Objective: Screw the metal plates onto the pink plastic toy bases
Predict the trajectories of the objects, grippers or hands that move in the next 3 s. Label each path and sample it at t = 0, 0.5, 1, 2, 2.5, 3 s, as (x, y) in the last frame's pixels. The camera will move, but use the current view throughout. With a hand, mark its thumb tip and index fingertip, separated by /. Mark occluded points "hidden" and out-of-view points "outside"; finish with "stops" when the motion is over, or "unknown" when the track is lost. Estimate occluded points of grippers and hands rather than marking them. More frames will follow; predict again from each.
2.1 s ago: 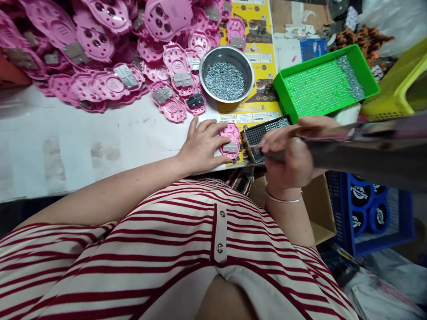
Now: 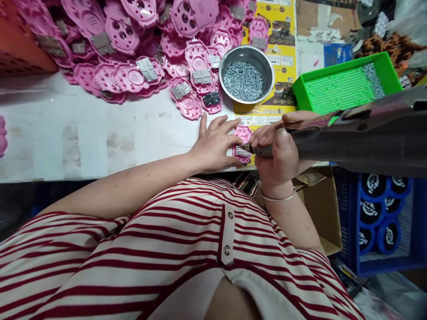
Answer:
electric screwdriver: (340, 142) (346, 149) (353, 156) hidden hidden hidden
pink toy base with metal plate: (242, 144) (242, 144) (240, 142) (160, 46) stops
pink toy base with metal plate: (2, 137) (2, 137) (2, 137) (2, 137) outside (119, 134)
left hand: (242, 162)/(243, 146) (240, 160)/(243, 145) (241, 161)/(239, 145) (31, 82)/(8, 62) (16, 120)/(1, 97) (136, 155)/(131, 130)

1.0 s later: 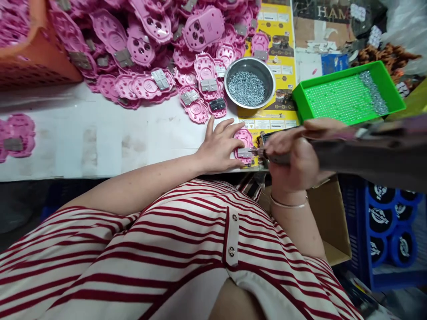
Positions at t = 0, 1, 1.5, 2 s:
pink toy base with metal plate: (244, 146) (174, 61) stops
pink toy base with metal plate: (19, 136) (19, 136) (18, 112) (131, 138)
left hand: (245, 164)/(243, 149) (65, 92)/(46, 75) (44, 124)/(32, 105) (146, 157)/(143, 134)

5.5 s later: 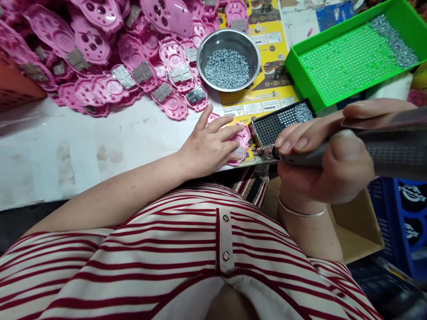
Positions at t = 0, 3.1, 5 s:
electric screwdriver: (354, 149) hidden outside
left hand: (239, 152)/(240, 147) (249, 167)/(239, 160) (244, 161)/(243, 146)

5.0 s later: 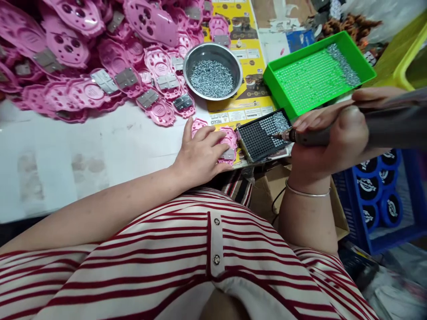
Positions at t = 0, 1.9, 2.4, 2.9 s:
electric screwdriver: (364, 129) (304, 144) (305, 143) (307, 141)
right hand: (356, 106)/(362, 93) (252, 144)/(241, 147) unknown

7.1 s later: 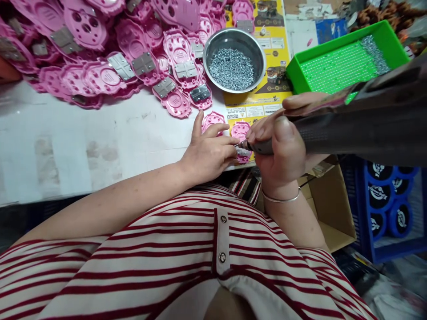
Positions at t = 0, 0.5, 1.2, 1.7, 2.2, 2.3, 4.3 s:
left hand: (239, 156)/(239, 159) (239, 156)/(240, 157) (245, 158)/(235, 156) (245, 163)/(238, 160) (243, 161)/(238, 160) (243, 162)/(237, 160) (207, 148)/(201, 146)

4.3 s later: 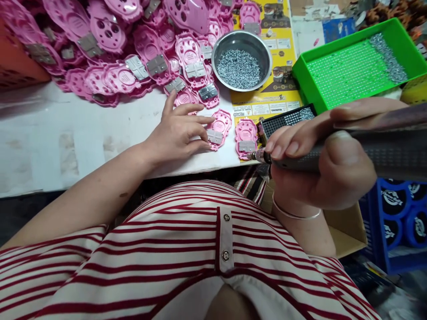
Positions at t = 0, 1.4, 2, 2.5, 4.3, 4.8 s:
electric screwdriver: (347, 153) (319, 113) (323, 108) (326, 104) hidden hidden
left hand: (214, 145)/(208, 143) (221, 138)/(217, 147) (221, 139)/(220, 147) (222, 142)/(220, 149) (226, 155)/(227, 141) (226, 153)/(226, 141)
right hand: (335, 126)/(328, 123) (270, 102)/(273, 90) unknown

